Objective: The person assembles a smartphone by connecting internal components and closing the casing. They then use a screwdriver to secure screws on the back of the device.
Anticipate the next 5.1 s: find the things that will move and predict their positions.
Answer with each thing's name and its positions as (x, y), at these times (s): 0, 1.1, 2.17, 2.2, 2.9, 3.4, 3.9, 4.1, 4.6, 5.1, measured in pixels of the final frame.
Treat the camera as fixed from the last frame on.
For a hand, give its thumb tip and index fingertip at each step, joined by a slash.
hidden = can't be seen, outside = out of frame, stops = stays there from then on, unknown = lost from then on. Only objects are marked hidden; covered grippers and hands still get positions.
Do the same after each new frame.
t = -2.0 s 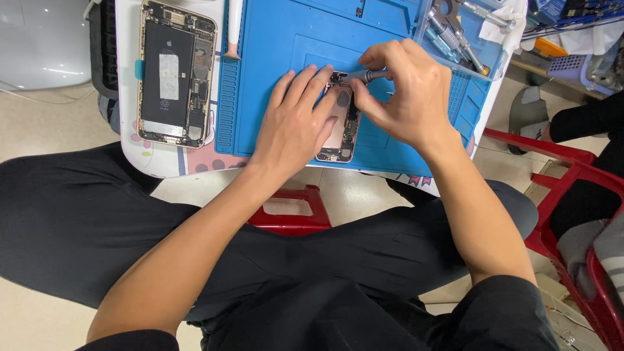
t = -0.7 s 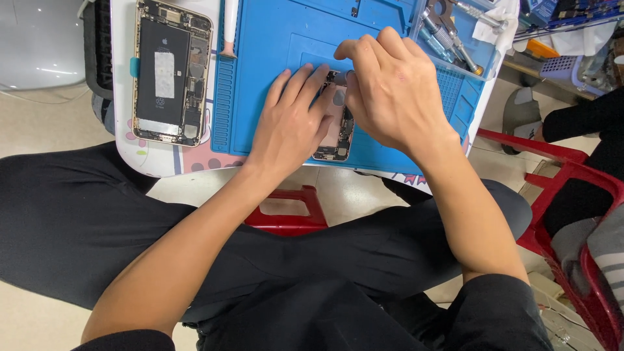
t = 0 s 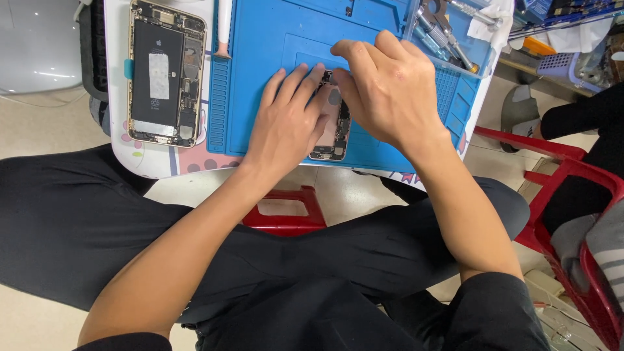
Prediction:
curved metal tweezers: hidden (405, 116) (436, 98) (425, 105) (401, 98) (387, 97) (385, 97) (397, 96) (380, 54) (386, 58)
opened rose-gold phone without battery: (331, 117) (345, 115) (344, 113) (345, 113) (345, 113) (344, 113) (344, 113) stops
left hand: (326, 110)/(329, 86) (341, 106)/(347, 80) (338, 111)/(340, 89) stops
right hand: (339, 63)/(341, 54) (484, 39)/(483, 27) (428, 109)/(430, 81) (419, 104)/(429, 84) (376, 93)/(376, 93) (370, 88)/(367, 92) (369, 88)/(367, 93) (375, 84)/(370, 89) (367, 47)/(359, 51) (369, 51)/(363, 56)

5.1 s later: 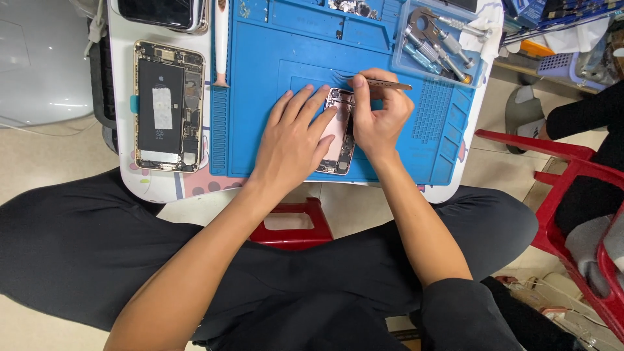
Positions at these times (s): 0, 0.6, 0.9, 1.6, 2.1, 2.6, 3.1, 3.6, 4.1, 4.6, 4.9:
curved metal tweezers: (375, 82) (374, 112) (374, 112) (360, 96) (353, 95) (356, 91) (358, 92) (357, 93) (359, 92) (365, 93) (390, 111)
left hand: (334, 135)/(335, 110) (334, 134)/(335, 111) (335, 134)/(336, 111) (335, 136)/(345, 115) (337, 137)/(338, 123) (337, 123)/(334, 120) (338, 118)/(332, 120) (336, 119)/(332, 120) (336, 122)/(331, 120) (338, 123)/(338, 119) (333, 140)/(327, 109)
right hand: (360, 75)/(354, 80) (356, 104)/(357, 104) (358, 103)/(358, 105) (347, 84)/(346, 83) (337, 83)/(337, 82) (342, 81)/(338, 79) (343, 79)/(339, 79) (341, 80)/(335, 76) (344, 80)/(339, 76) (350, 83)/(347, 79) (366, 101)/(366, 103)

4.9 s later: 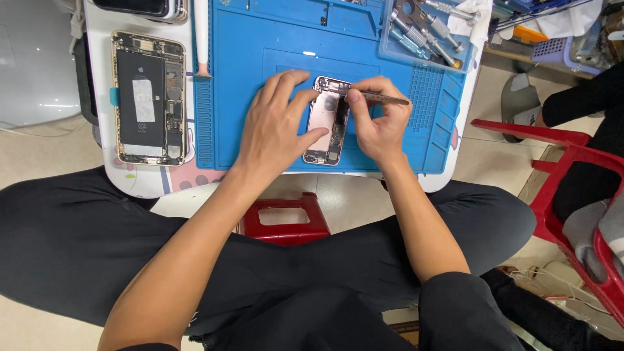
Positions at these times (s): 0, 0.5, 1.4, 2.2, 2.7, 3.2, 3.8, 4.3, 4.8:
curved metal tweezers: (376, 97) (363, 122) (347, 77) (335, 68) (335, 69) (381, 85) (399, 99) stops
left hand: (321, 130)/(313, 97) (321, 133)/(315, 96) (325, 137)/(314, 91) (324, 143)/(313, 95) (325, 143)/(314, 93) (323, 127)/(315, 91) (324, 122)/(326, 94) stops
right hand: (352, 87)/(352, 90) (344, 112)/(344, 115) (334, 70)/(332, 71) (323, 64)/(322, 66) (323, 63)/(323, 65) (373, 73)/(367, 73) (441, 85)/(425, 67) (432, 42)/(437, 44) (452, 30)/(452, 30)

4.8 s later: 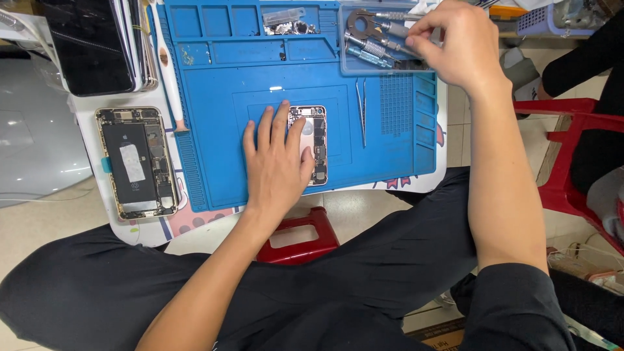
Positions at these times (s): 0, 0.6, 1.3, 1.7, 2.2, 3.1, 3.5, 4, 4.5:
silver precision screwdriver: (400, 31) (428, 15) (342, 76) (317, 95) (312, 105) (315, 105) (315, 108) (312, 105) hidden
left hand: (308, 147)/(302, 120) (323, 184)/(312, 128) (321, 169)/(303, 117) (322, 171)/(302, 121) (324, 172)/(304, 119) (237, 122)/(228, 111) (244, 117)/(243, 93) (247, 115)/(242, 103) (261, 127)/(247, 134)
right hand: (412, 35)/(412, 35) (413, 13)/(415, 15) (324, 83)/(325, 84) (303, 103)/(304, 97) (297, 110)/(300, 106) (298, 100)/(315, 103) (304, 97)/(306, 98) (305, 95)/(307, 98) (296, 93)/(293, 96)

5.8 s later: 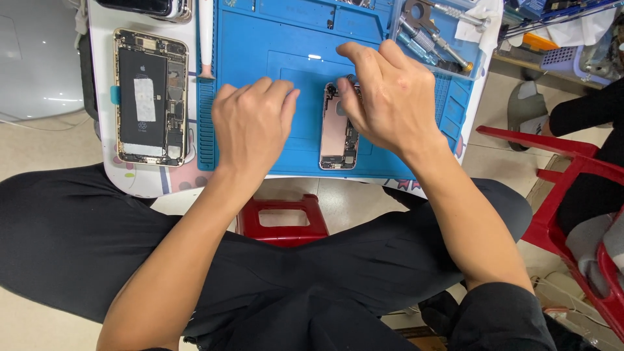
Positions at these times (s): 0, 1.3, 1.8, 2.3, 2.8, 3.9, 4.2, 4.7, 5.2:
silver precision screwdriver: (351, 82) (353, 80) (413, 59) (474, 33) hidden (454, 27) stops
curved metal tweezers: hidden hidden (412, 109) (412, 109) (412, 109) (437, 89) (384, 91) (384, 85) (374, 93)
left hand: (295, 91)/(288, 93) (326, 109)/(328, 85) (329, 110)/(328, 83) (330, 109)/(335, 85) (331, 114)/(335, 93) (330, 112)/(328, 88) stops
right hand: (343, 74)/(344, 52) (341, 76)/(352, 68) (386, 59)/(406, 55) (465, 33)/(469, 21) (444, 56)/(447, 47) (408, 85)/(406, 90) (356, 87)/(361, 85) (354, 88)/(358, 76) (350, 84)/(350, 88)

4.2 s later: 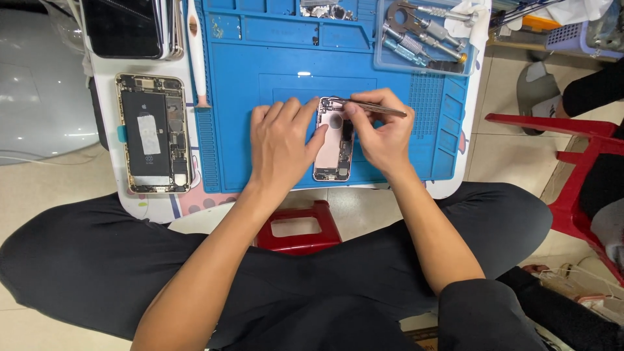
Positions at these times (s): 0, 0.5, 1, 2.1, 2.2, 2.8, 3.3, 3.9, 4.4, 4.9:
curved metal tweezers: (371, 106) (370, 100) (361, 110) (361, 114) (361, 114) (362, 112) (363, 109) (375, 103) (362, 99) (360, 99)
right hand: (346, 102)/(351, 99) (344, 103)/(347, 91) (340, 100)/(340, 104) (338, 101)/(338, 105) (338, 102)/(339, 106) (339, 100)/(338, 105) (340, 100)/(338, 104) (353, 93)/(351, 97) (342, 90)/(343, 94) (342, 91)/(343, 95)

